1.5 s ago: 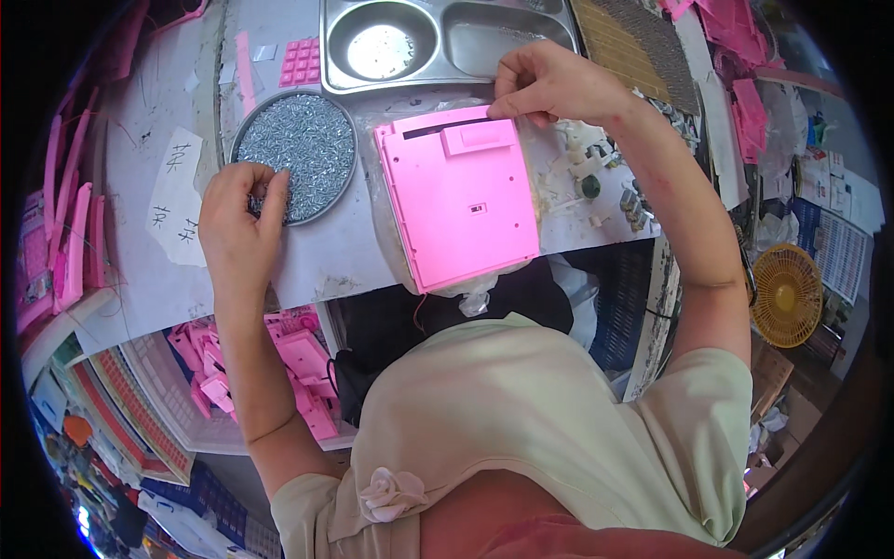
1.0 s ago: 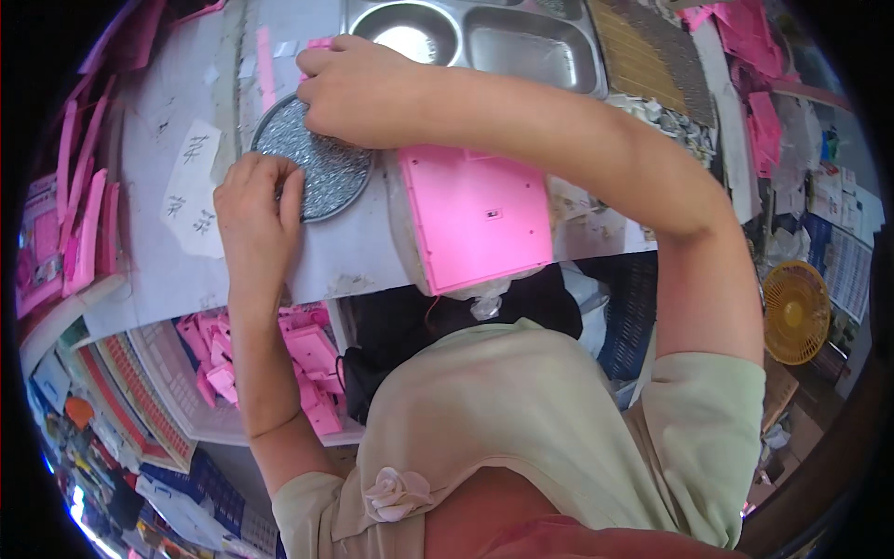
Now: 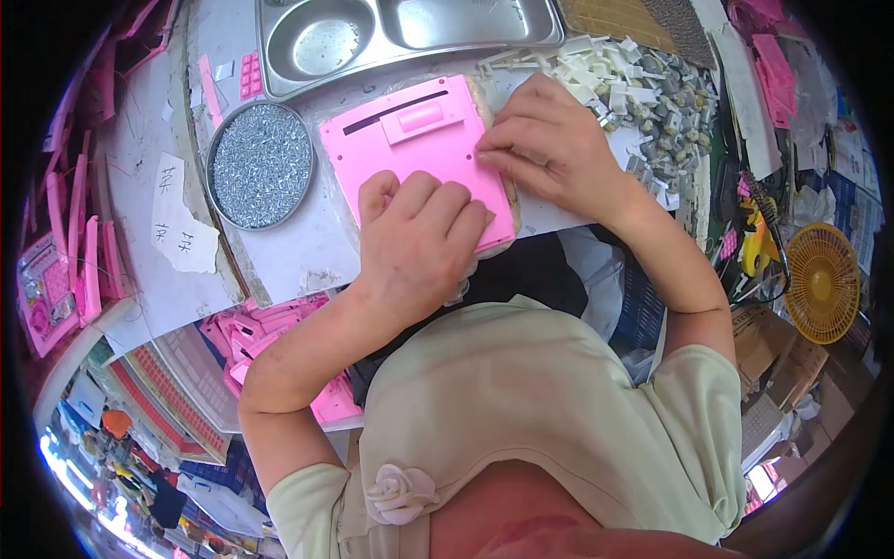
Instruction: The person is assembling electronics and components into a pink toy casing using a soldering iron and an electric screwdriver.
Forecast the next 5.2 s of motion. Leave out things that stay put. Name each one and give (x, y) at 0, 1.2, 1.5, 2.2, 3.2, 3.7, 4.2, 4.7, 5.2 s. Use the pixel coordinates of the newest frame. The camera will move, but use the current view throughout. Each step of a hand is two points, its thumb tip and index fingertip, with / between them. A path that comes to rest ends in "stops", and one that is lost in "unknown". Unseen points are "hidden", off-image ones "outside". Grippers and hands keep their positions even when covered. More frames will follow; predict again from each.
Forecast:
grey electric screwdriver: hidden hidden hidden (731, 56) (721, 315) (679, 328) (713, 308) (683, 195) (626, 5)
left hand: (475, 216)/(470, 215) (254, 167)/(247, 165) (247, 168)/(243, 173) (418, 221)/(426, 196) (417, 215)/(411, 208) (448, 216)/(436, 215) (450, 209)/(437, 208) (438, 213)/(436, 210) (444, 220)/(432, 223)

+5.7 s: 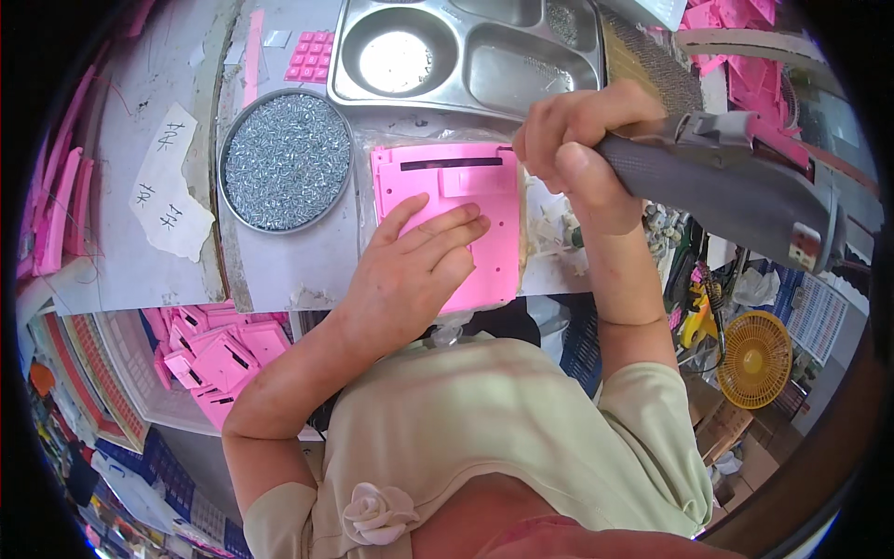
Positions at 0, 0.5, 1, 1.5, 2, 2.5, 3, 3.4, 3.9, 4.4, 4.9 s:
grey electric screwdriver: (705, 179) (751, 201) (659, 326) (377, 97) (466, 187) (396, 451) (431, 472) (502, 401) (466, 504) (495, 462) (725, 311)
left hand: (459, 266)/(451, 267) (468, 272)/(464, 265) (419, 250)/(417, 245) (300, 169)/(296, 167) (313, 168)/(303, 172) (388, 235)/(377, 230) (357, 256)/(345, 259) (367, 273)/(348, 283) (393, 305)/(395, 290) (397, 290)/(420, 261) (460, 256)/(488, 235)
right hand: (543, 148)/(569, 142) (680, 229)/(688, 115) (556, 391)/(549, 292) (376, 126)/(387, 98) (376, 192)/(407, 166) (436, 349)/(401, 216) (404, 383)/(407, 310) (372, 341)/(373, 323) (429, 444)/(421, 365) (378, 393)/(386, 382) (603, 224)/(614, 191)

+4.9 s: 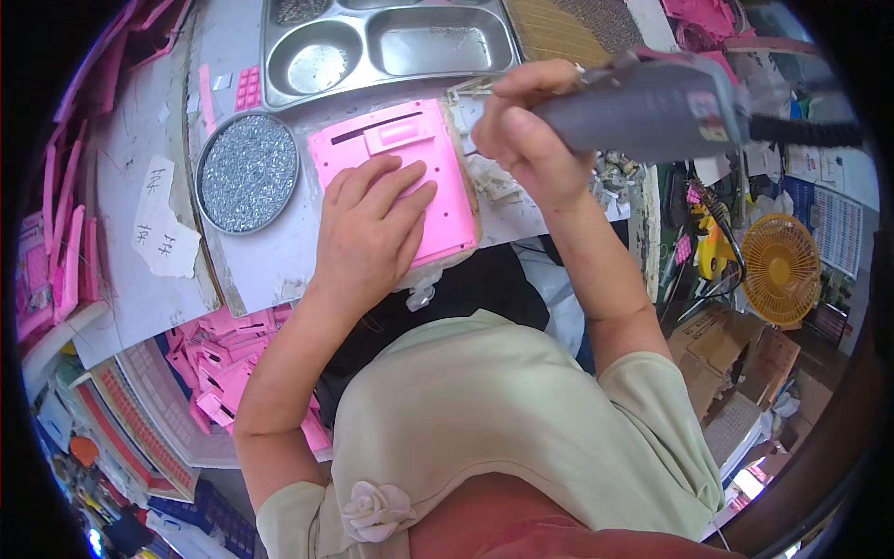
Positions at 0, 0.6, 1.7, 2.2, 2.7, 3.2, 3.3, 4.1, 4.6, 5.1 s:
closed pink toy casing: (394, 187) (394, 183) (170, 324) hidden hidden hidden hidden hidden hidden hidden
grey electric screwdriver: (629, 112) (629, 93) (757, 124) outside outside (787, 98) stops
open pink toy casing with circuit board: hidden hidden hidden hidden hidden (354, 207) (373, 208) (385, 182) (395, 182) (401, 176)
left hand: (412, 214)/(429, 185) (409, 218)/(427, 186) (148, 351)/(139, 350) (142, 308)/(113, 318) unknown
right hand: (501, 117)/(497, 84) (505, 107)/(487, 49) (668, 102)/(636, 25) (571, 12)/outside (609, 14)/outside (403, 63)/(341, 126) (410, 126)/(368, 143) (426, 147)/(452, 147) (449, 146)/(462, 145) (492, 271)/(478, 257)

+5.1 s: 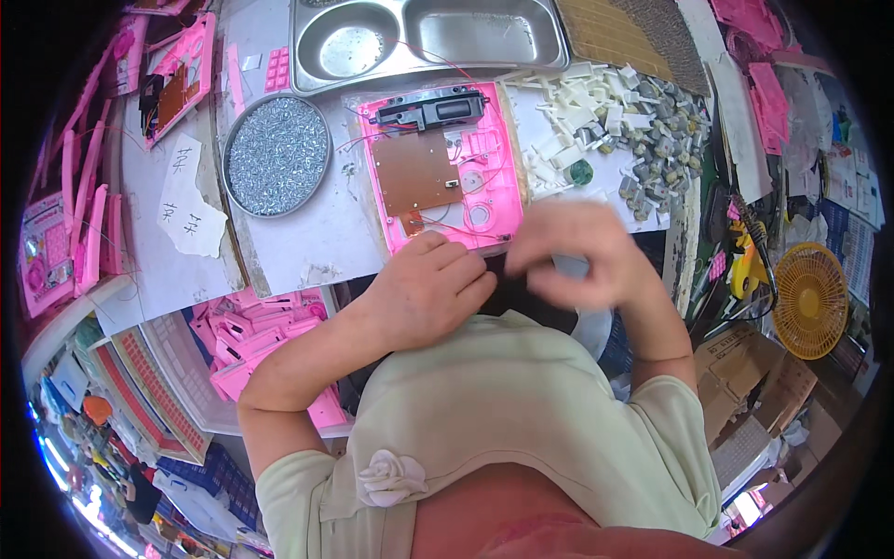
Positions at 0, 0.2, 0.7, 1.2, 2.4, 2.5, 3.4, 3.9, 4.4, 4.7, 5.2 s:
left hand: (475, 300)/(487, 282) (474, 290)/(492, 270) (489, 291)/(513, 260) (399, 287)/(394, 286) (413, 281)/(407, 269) (416, 280)/(409, 268) (409, 266)/(401, 252) (414, 270)/(409, 256) (411, 271)/(406, 255) (391, 232)/(388, 211) (468, 25)/(459, 17)
right hand: (526, 278)/(513, 263) (498, 124)/(505, 102) (521, 338)/(507, 325) (430, 273)/(416, 247) unknown

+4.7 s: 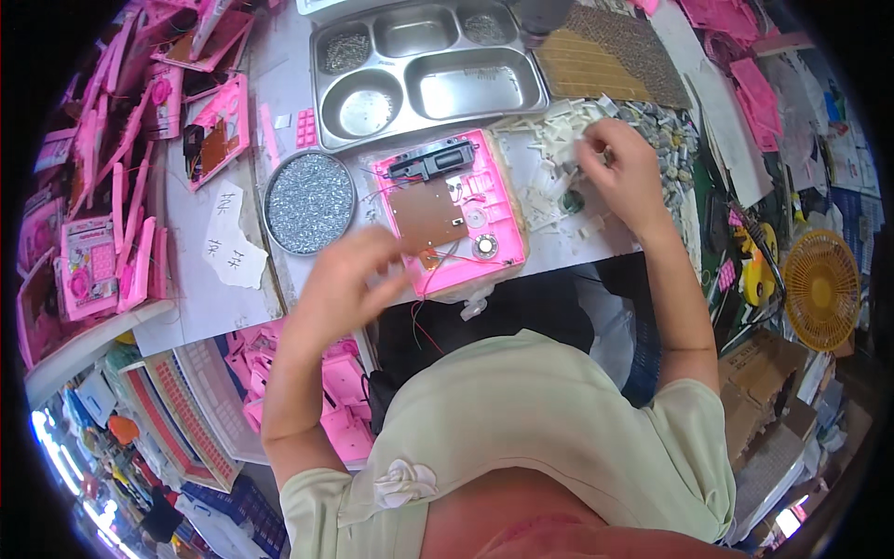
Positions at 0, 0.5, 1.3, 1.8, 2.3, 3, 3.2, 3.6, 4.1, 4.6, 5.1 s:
white plastic lever piece: hidden hidden hidden (501, 241) (560, 223) (486, 215) stops
thin metal pin: hidden hidden hidden (481, 250) (471, 235) (457, 215) (455, 215) (453, 213) hidden hidden hidden
grey plastic latch with yellow tip: hidden hidden hidden hidden hidden hidden hidden hidden (593, 177) (588, 220) (616, 189)
left hand: (408, 265)/(405, 248) (464, 79)/(456, 72) (424, 214)/(431, 203) (469, 254)/(477, 248) (489, 200)/(476, 188) (446, 223)/(445, 214) (445, 223)/(444, 214) (443, 215)/(444, 212) (450, 217)/(451, 206) (579, 234)/(574, 212) (580, 46)/(562, 41)
right hand: (582, 144)/(591, 143) (595, 157)/(605, 157) (540, 152)/(540, 136) (523, 257)/(499, 228) (564, 243)/(554, 212) (523, 223)/(502, 204) (514, 223)/(498, 205) (496, 238)/(486, 219) (593, 190)/(603, 169) (597, 230)/(598, 195) (631, 183)/(630, 176)

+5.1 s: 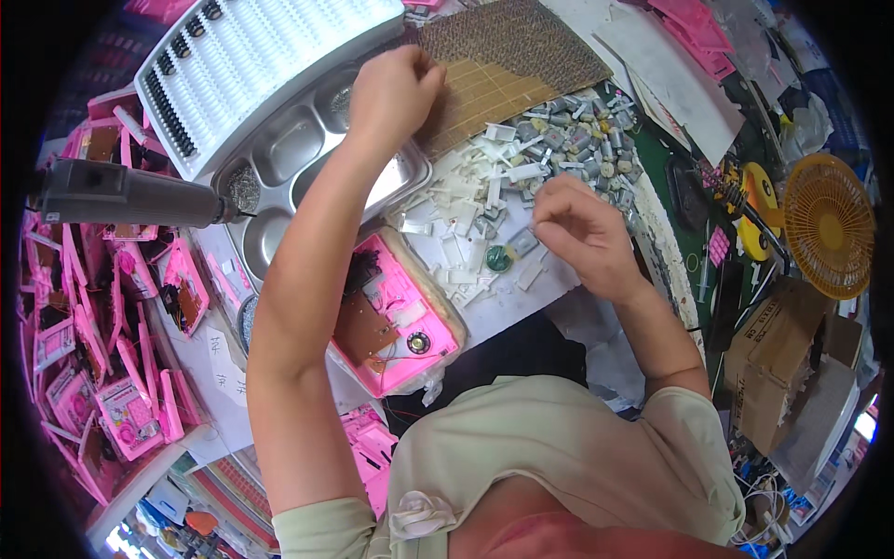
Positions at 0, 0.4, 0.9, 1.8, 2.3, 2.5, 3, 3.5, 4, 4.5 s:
grey plastic latch with yellow tip: (524, 242) (547, 246) (524, 243) (501, 242) (437, 328) (426, 336) (431, 342) (412, 348) (422, 334) (426, 288)
left hand: (446, 77)/(430, 78) (442, 51)/(429, 50) (434, 45)/(429, 42) (442, 210)/(430, 193) (428, 357)/(411, 340) (428, 356)/(403, 336) (415, 353)/(405, 354) (406, 358)/(396, 352) (378, 323)/(369, 312) (413, 325)/(405, 317)
right hand: (539, 227)/(537, 219) (559, 246)/(559, 242) (543, 244)/(543, 240) (517, 255)/(500, 238) (446, 351)/(422, 306) (435, 355)/(408, 317) (442, 354)/(412, 323) (441, 356)/(408, 355) (450, 337)/(418, 336) (447, 294)/(418, 289)

